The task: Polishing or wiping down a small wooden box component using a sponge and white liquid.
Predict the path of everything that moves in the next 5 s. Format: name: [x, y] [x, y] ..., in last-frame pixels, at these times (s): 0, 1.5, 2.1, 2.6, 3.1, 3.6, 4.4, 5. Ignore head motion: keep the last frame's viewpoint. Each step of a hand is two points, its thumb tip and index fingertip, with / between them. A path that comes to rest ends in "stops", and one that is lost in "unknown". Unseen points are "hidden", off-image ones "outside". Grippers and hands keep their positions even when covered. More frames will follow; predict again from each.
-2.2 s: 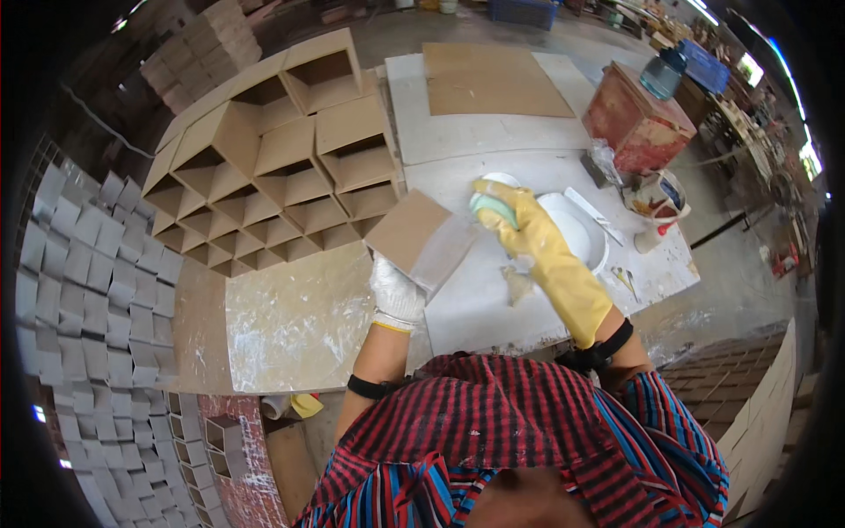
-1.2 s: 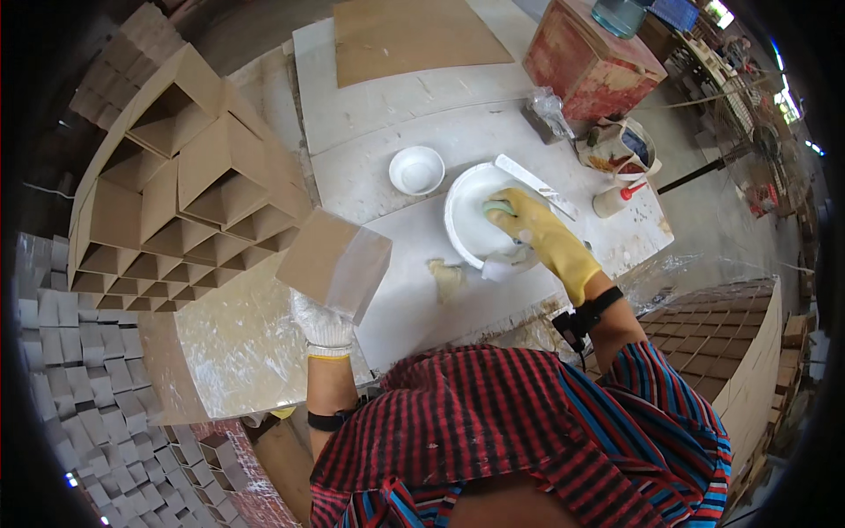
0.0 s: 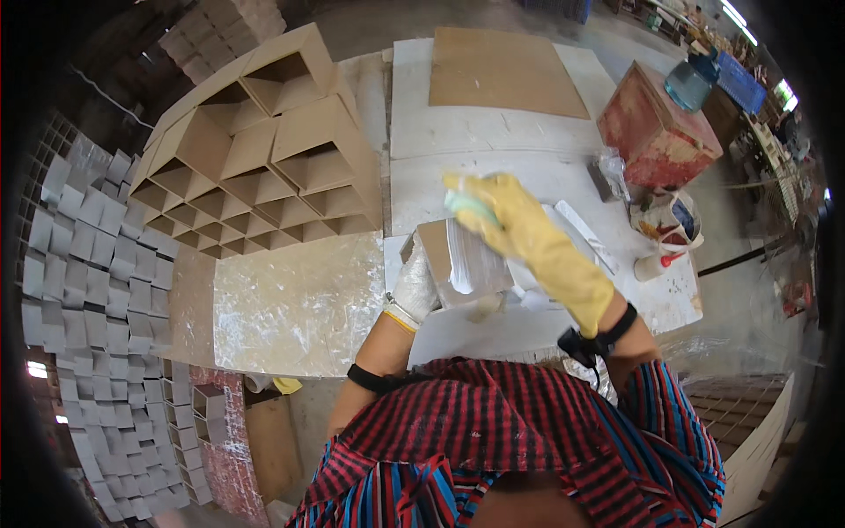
small wooden box with white coating: [459, 261] [408, 274] [402, 256] [409, 256] [421, 280] [403, 247] [389, 228] [420, 254]
folded green wiping cloth: [470, 207] [390, 239] [361, 311] [349, 302] [398, 207] [420, 203] [388, 269] [420, 189]
left hand: [424, 228]/[448, 222] [370, 234]/[405, 235] [391, 259]/[409, 244] [380, 237]/[405, 234] [393, 254]/[415, 240] [370, 244]/[393, 231] [361, 223]/[386, 210] [374, 226]/[409, 222]
right hand: [463, 217]/[451, 186] [379, 247]/[363, 215] [367, 301]/[345, 274] [371, 299]/[342, 276] [393, 211]/[392, 178] [416, 202]/[413, 176] [390, 262]/[383, 237] [414, 201]/[407, 169]

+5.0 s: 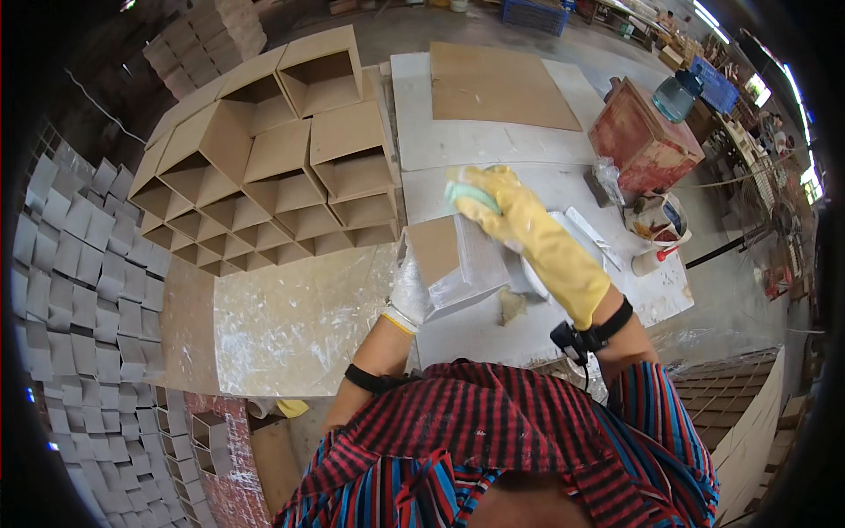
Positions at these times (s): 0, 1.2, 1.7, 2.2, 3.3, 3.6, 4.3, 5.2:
small wooden box with white coating: [456, 261] [452, 286] [473, 282] [471, 280] [449, 272] [443, 268] [430, 242] [444, 264]
folded green wiping cloth: [470, 197] [408, 262] [437, 200] [447, 206] [475, 191] [466, 219] [483, 243] [461, 239]
left hand: [410, 236]/[442, 231] [418, 246]/[442, 245] [425, 249]/[448, 248] [419, 246]/[441, 244] [421, 265]/[438, 253] [414, 257]/[438, 246] [397, 231]/[426, 219] [406, 234]/[436, 228]
right hand: [465, 208]/[457, 179] [415, 279]/[389, 254] [421, 224]/[406, 195] [433, 231]/[415, 200] [465, 191]/[459, 168] [460, 222]/[449, 196] [468, 262]/[457, 240] [459, 236]/[447, 208]

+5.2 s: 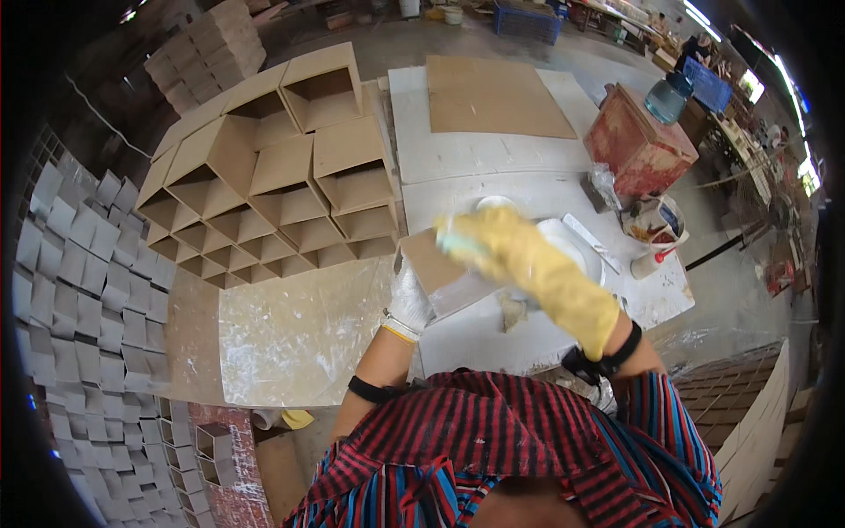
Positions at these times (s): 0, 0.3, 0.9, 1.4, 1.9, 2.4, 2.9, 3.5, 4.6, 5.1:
small wooden box with white coating: [446, 271] [462, 268] [451, 297] [442, 266] [437, 271] [434, 268] [444, 285] [442, 273] [441, 270] [427, 262]
folded green wiping cloth: [462, 246] [460, 218] [406, 260] [436, 341] [443, 332] [453, 304] [471, 243] [439, 330] [483, 227] [475, 254]
left hand: [409, 242]/[438, 236] [419, 240]/[444, 233] [405, 255]/[429, 250] [411, 242]/[436, 238] [411, 256]/[446, 254] [398, 244]/[435, 240] [395, 248]/[432, 246] [438, 281]/[452, 267] [418, 270]/[437, 257] [402, 244]/[422, 232]
right hand: [460, 242]/[448, 215] [450, 234]/[443, 208] [416, 270]/[398, 234] [439, 336]/[406, 313] [450, 322]/[422, 307] [453, 304]/[433, 279] [466, 258]/[448, 229] [449, 321]/[415, 303] [492, 214]/[476, 197] [471, 264]/[452, 234]

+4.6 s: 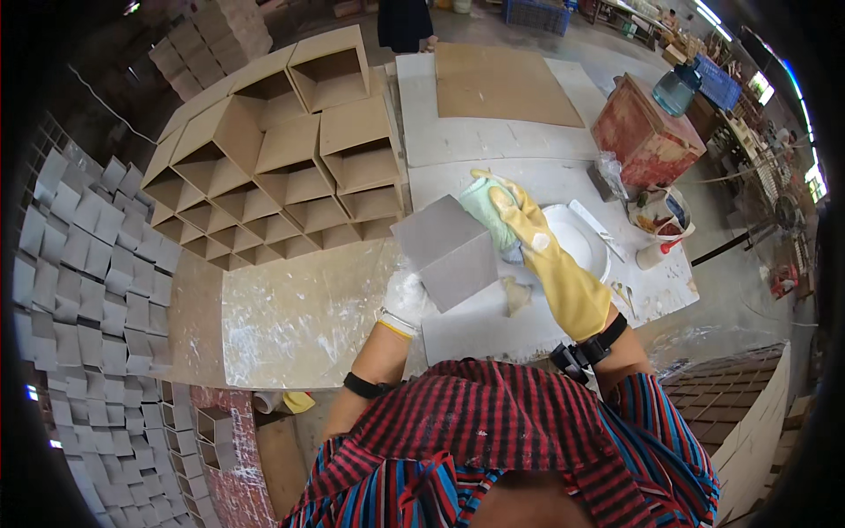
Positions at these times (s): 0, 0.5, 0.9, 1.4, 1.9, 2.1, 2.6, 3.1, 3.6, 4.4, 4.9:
small wooden box with white coating: [445, 251] [430, 242] [438, 235] [453, 244] [440, 251] [453, 266] [447, 291] [440, 303] [426, 273] [428, 304] [325, 365]
folded green wiping cloth: [487, 207] [479, 232] [489, 217] [512, 207] [507, 196] [442, 229] [427, 266] [410, 286] [437, 299] [427, 181] [305, 268]
left hand: [421, 250]/[440, 237] [406, 224]/[426, 213] [388, 218]/[427, 201] [401, 248]/[430, 227] [401, 232]/[425, 217] [417, 235]/[440, 229] [410, 240]/[441, 232] [412, 247]/[439, 241] [407, 257]/[435, 253] [416, 314]/[410, 293] [346, 406]/[340, 374]
right hand: [497, 193]/[481, 177] [474, 242]/[456, 212] [482, 228]/[477, 197] [521, 184]/[500, 173] [507, 195]/[501, 168] [450, 227]/[430, 182] [435, 258]/[401, 218] [420, 285]/[377, 252] [454, 289]/[409, 261] [430, 192]/[413, 145] [309, 310]/[278, 213]

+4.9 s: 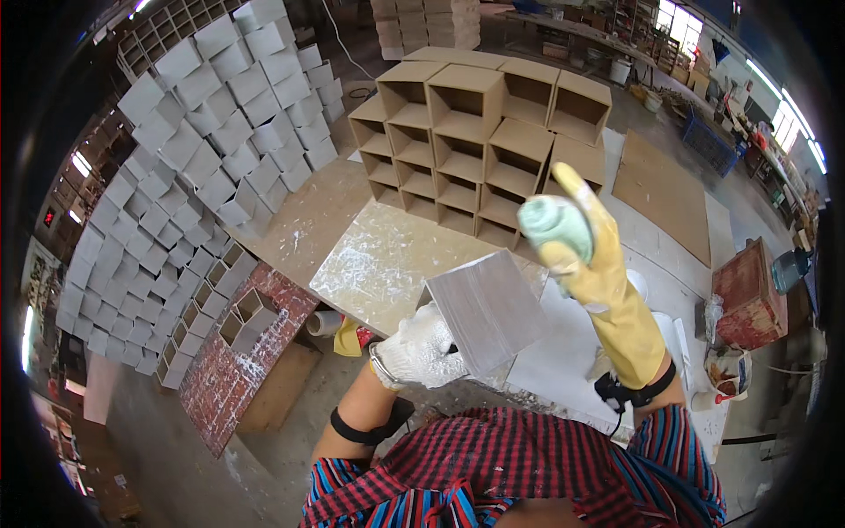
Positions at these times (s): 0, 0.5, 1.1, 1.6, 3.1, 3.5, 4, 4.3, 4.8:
small wooden box with white coating: [486, 312] [373, 354] [316, 324] [327, 305] [258, 339] [260, 340] [256, 320] [257, 309] [212, 341]
folded green wiping cloth: [554, 227] [364, 223] [312, 207] [356, 233] [220, 309] [222, 280] [237, 246] [217, 257] [270, 260]
left hand: [477, 355]/[492, 326] [372, 399]/[387, 371] [341, 361]/[353, 337] [333, 310]/[336, 276] [229, 327]/[243, 310] [230, 326]/[251, 313] [251, 346]/[254, 336] [250, 326]/[251, 314] [191, 349]/[203, 338]
right hand: [548, 255]/[549, 180] [331, 263]/[301, 201] [291, 216]/[286, 154] [400, 296]/[390, 262] [195, 313]/[162, 301] [201, 295]/[175, 282] [211, 255]/[199, 233] [189, 260]/[178, 241] [236, 262]/[237, 239]

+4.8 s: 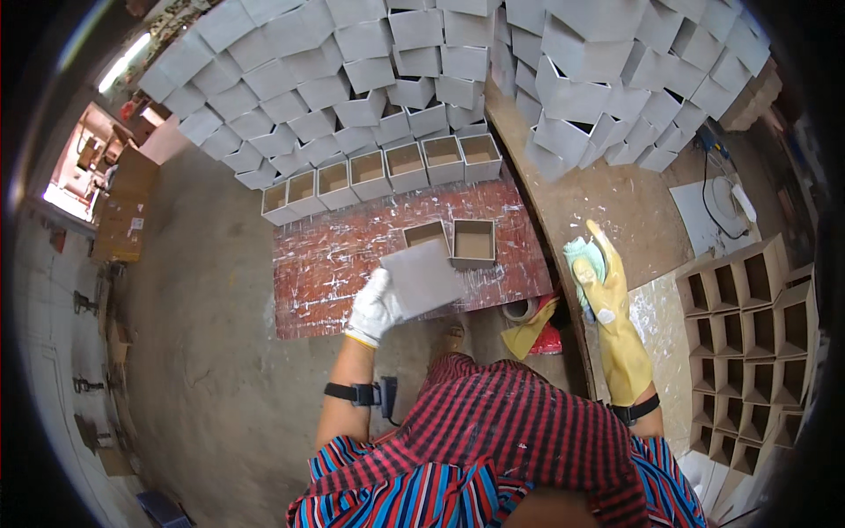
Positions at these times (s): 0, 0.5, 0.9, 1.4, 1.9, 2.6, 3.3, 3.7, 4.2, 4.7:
small wooden box with white coating: [421, 279] [388, 267] hidden hidden hidden hidden hidden hidden hidden hidden
folded green wiping cloth: [584, 263] [585, 292] [610, 374] [627, 499] [611, 527] [672, 485] stops
left hand: [381, 269]/[403, 257] [387, 266]/[393, 251] [534, 316]/[567, 285] unknown
right hand: [579, 260]/[593, 223] [579, 293]/[601, 270] [604, 372]/[627, 353] [621, 499]/[641, 489] [614, 525]/[622, 522] [664, 493]/[673, 491] outside outside outside outside

